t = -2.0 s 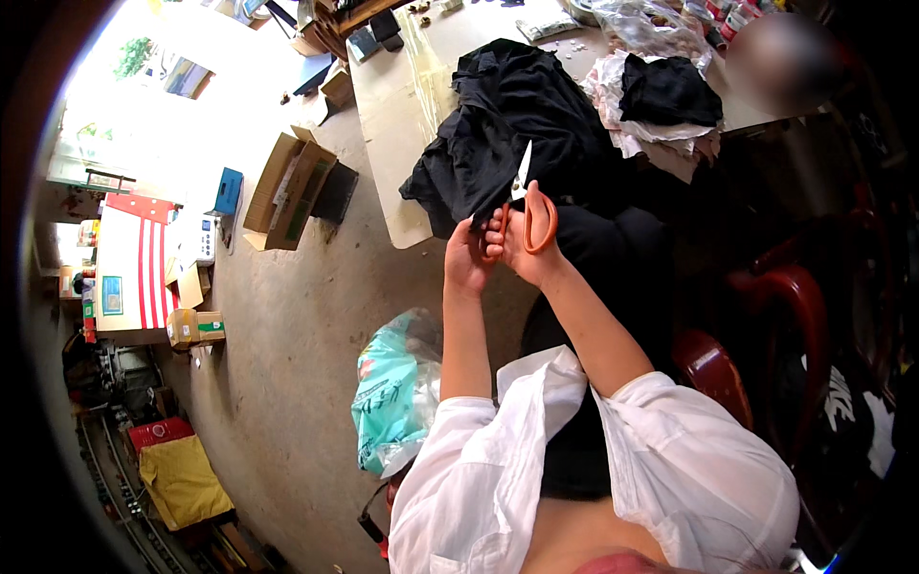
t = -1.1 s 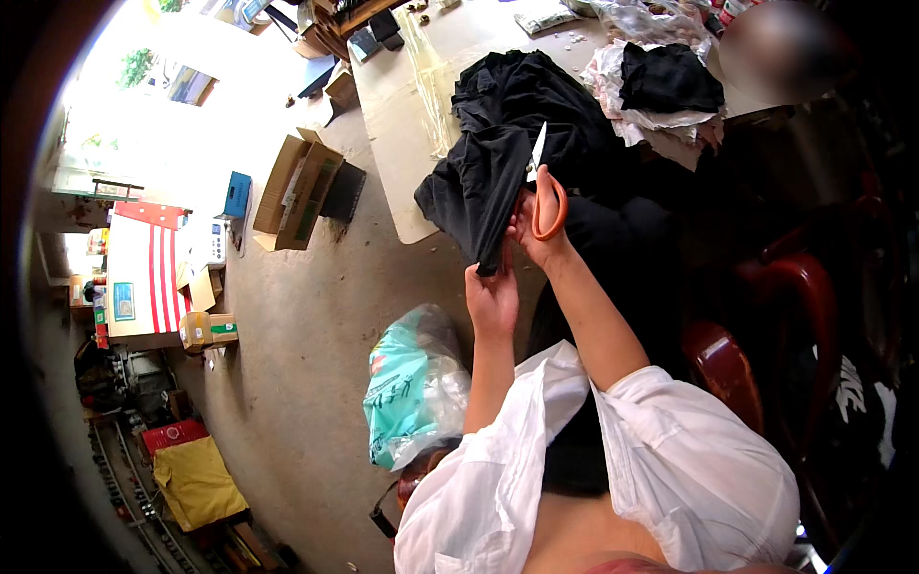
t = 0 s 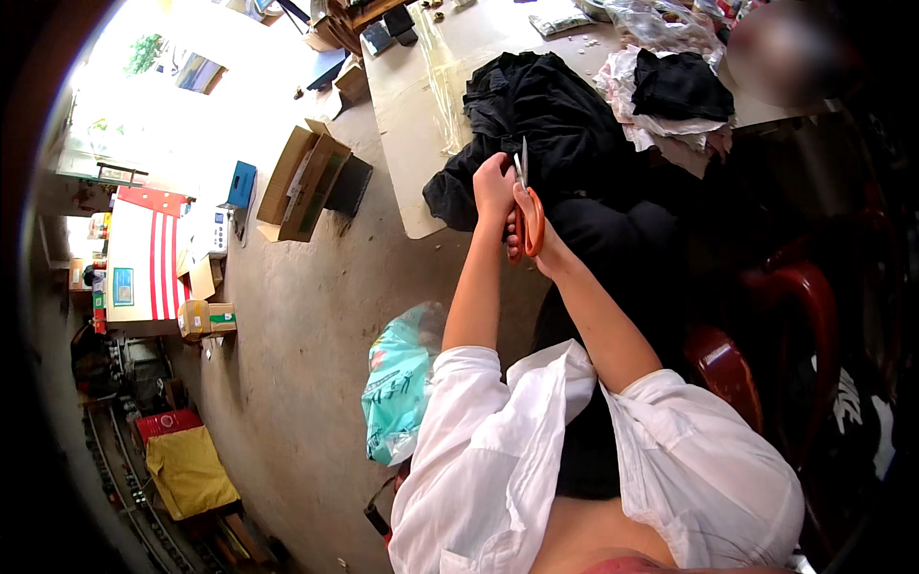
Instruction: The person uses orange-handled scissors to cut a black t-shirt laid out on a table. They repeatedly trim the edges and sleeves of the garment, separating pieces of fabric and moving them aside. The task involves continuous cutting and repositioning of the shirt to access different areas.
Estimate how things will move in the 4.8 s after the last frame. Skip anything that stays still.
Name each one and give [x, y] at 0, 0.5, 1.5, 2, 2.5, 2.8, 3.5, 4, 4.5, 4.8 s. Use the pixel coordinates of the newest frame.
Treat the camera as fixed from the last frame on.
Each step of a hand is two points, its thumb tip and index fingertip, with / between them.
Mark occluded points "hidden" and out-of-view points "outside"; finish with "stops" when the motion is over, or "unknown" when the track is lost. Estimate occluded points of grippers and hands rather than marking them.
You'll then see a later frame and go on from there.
left hand: [518, 168]/[511, 165] [525, 164]/[513, 155] [524, 165]/[522, 159] [521, 169]/[519, 163] [528, 173]/[525, 174] [524, 162]/[521, 153] [523, 165]/[525, 165] [525, 164]/[527, 164] [532, 178]/[528, 160] [532, 183]/[523, 185]
right hand: [523, 186]/[516, 221] [525, 185]/[517, 219] [531, 183]/[520, 219] [542, 177]/[519, 215] [539, 175]/[519, 211] [538, 181]/[525, 215] [518, 187]/[516, 218] [523, 175]/[519, 213] [519, 179]/[520, 205] [508, 185]/[524, 201]

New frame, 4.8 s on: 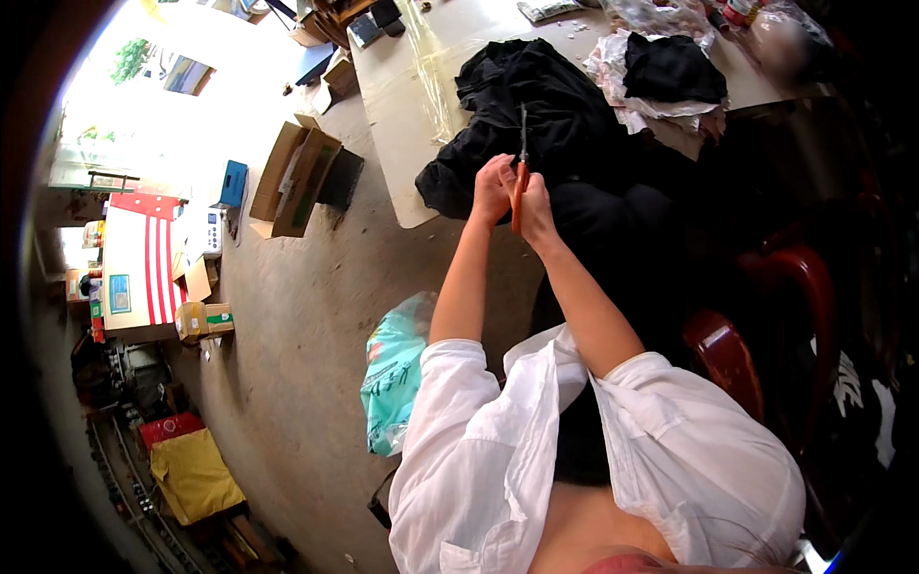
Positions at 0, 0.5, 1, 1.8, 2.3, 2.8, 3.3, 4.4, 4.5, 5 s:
orange-handled scissors: [521, 166] [550, 156] [525, 163] [550, 72] [570, 65] [599, 83] [612, 111] [699, 64] [706, 71] [695, 106]
black t-shirt: [520, 119] [520, 121] [490, 120] [495, 116] [491, 111] [488, 115] [482, 124] [494, 109] [505, 111] [502, 118]
left hand: [524, 167]/[516, 170] [449, 134]/[446, 135] [412, 99]/[391, 89] [436, 40]/[432, 37] [459, 55]/[448, 45] [478, 209]/[465, 215] [379, 218]/[381, 216] [427, 219]/[428, 218] [440, 220]/[441, 219] [436, 236]/[446, 238]
right hand: [500, 169]/[517, 186] [532, 153]/[531, 181] [516, 159]/[513, 187] [537, 74]/[544, 91] [546, 67]/[555, 80] [581, 93]/[596, 96] [599, 121]/[611, 119] [664, 74]/[678, 78] [670, 86]/[684, 87] [675, 107]/[684, 116]

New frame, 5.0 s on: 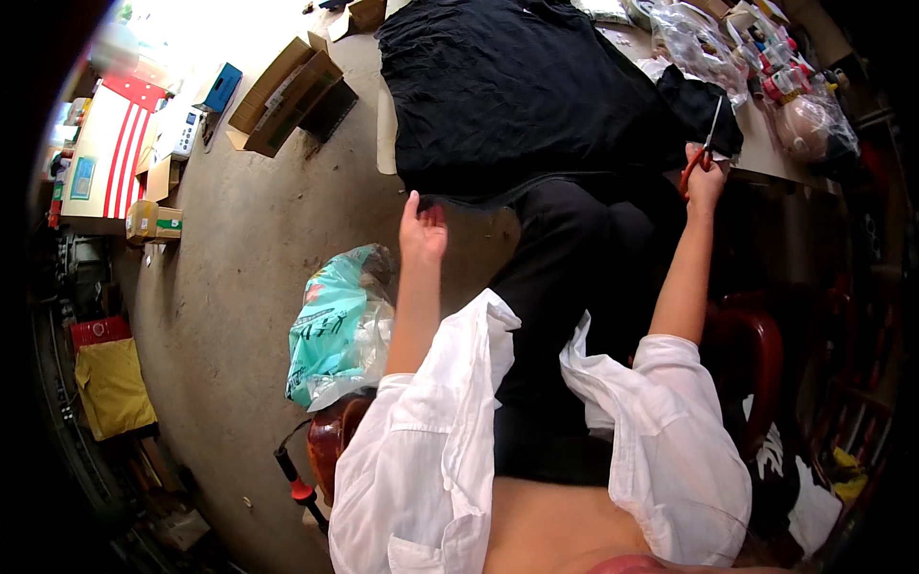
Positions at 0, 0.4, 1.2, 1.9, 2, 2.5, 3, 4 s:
orange-handled scissors: [705, 152] [698, 158] [556, 241] [554, 210] [550, 204] [539, 168] [547, 141] hidden
black t-shirt: [514, 98] [511, 92] [524, 82] [506, 94] [497, 91] [489, 85] [472, 75] outside
left hand: [411, 191]/[419, 196] [486, 160]/[503, 162] [494, 144]/[494, 143] [502, 181]/[509, 183] [497, 174]/[507, 173] [507, 163]/[525, 169] [511, 146]/[547, 135] unknown
right hand: [686, 146]/[690, 158] [687, 148]/[680, 156] [558, 245]/[536, 257] [550, 213]/[545, 237] [551, 209]/[542, 234] [545, 173]/[530, 203] [572, 135]/[542, 184] unknown

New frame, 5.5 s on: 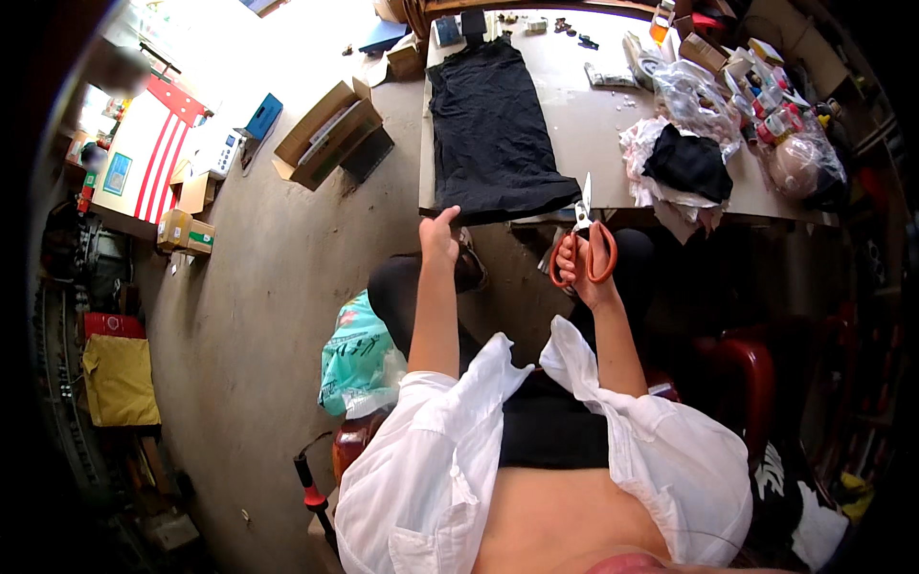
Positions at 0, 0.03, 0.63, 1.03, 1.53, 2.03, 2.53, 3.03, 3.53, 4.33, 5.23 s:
orange-handled scissors: [583, 227] [583, 232] [571, 271] [574, 262] [574, 262] [580, 241] [580, 212] [570, 213] [580, 219] [583, 192] [582, 188]
black t-shirt: [492, 136] [495, 140] [500, 155] [499, 160] [501, 162] [502, 162] [501, 161] [498, 146] [501, 148] [506, 151] [502, 138]
left hand: [456, 207]/[448, 197] [457, 211]/[448, 203] [544, 219]/[566, 227] [555, 227]/[561, 237] [554, 230]/[556, 239] [552, 239]/[563, 252] [547, 242]/[548, 245] [511, 215]/[511, 211] [560, 199]/[562, 193] [563, 206]/[561, 206] [565, 171]/[561, 160]
right hand: [601, 223]/[571, 247] [599, 228]/[570, 252] [579, 274]/[560, 292] [599, 258]/[558, 280] [586, 256]/[568, 287] [598, 231]/[571, 260] [594, 196]/[574, 227] [583, 201]/[570, 233] [603, 209]/[568, 236] [592, 179]/[569, 208] [590, 170]/[583, 204]

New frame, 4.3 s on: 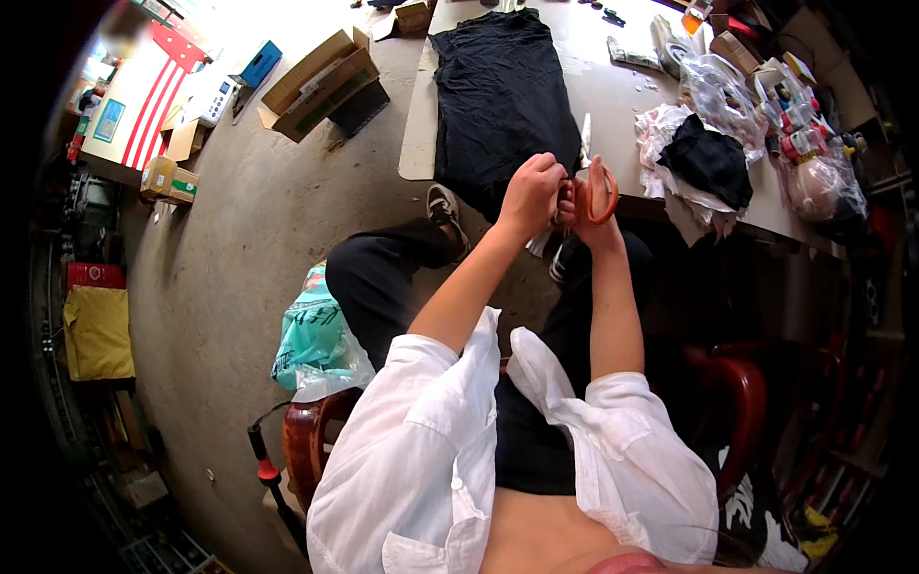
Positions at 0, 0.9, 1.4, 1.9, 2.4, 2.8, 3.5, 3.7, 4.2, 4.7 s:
orange-handled scissors: [586, 169] [585, 165] [574, 151] [574, 152] [575, 154] [575, 144] [580, 164] [578, 169] [573, 198] [576, 198]
black t-shirt: [503, 112] [501, 99] [498, 88] [502, 86] [500, 85] [509, 91] [506, 94] [512, 94] [511, 102] [511, 102]
left hand: [561, 183]/[559, 182] [568, 144]/[565, 132] [550, 133]/[546, 134] [552, 141]/[550, 137] [546, 134]/[544, 130] [544, 147]/[542, 147] [530, 147]/[525, 145] [536, 150]/[529, 146] [545, 169]/[542, 162] [544, 165]/[540, 160]
right hand: [598, 156]/[568, 186] [597, 147]/[584, 183] [598, 137]/[569, 175] [593, 139]/[568, 175] [602, 141]/[565, 176] [603, 133]/[565, 162] [614, 153]/[565, 181] [611, 162]/[560, 185] [606, 196]/[553, 215] [607, 196]/[554, 215]

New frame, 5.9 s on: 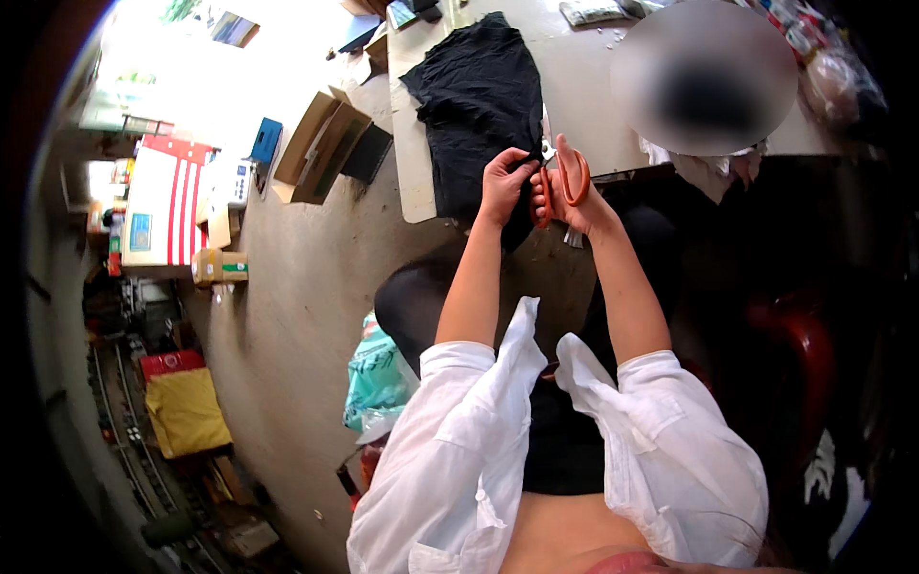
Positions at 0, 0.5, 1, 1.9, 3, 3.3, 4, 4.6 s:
orange-handled scissors: [550, 158] [566, 135] [574, 150] [555, 183] [533, 172] [530, 171] [548, 167] [539, 166]
black t-shirt: [478, 115] [481, 119] [480, 123] [453, 127] [475, 121] stops
left hand: [536, 164]/[532, 161] [546, 170]/[544, 169] [505, 169]/[484, 167] [479, 175]/[464, 164] [517, 179]/[514, 176] [510, 188]/[507, 184] [533, 155]/[527, 139] [522, 149]/[522, 146]
right hand: [568, 137]/[541, 184] [582, 113]/[559, 156] [586, 129]/[569, 169] [571, 164]/[551, 202] [538, 160]/[520, 188] [540, 157]/[523, 186] [554, 159]/[543, 192] [558, 156]/[529, 191]

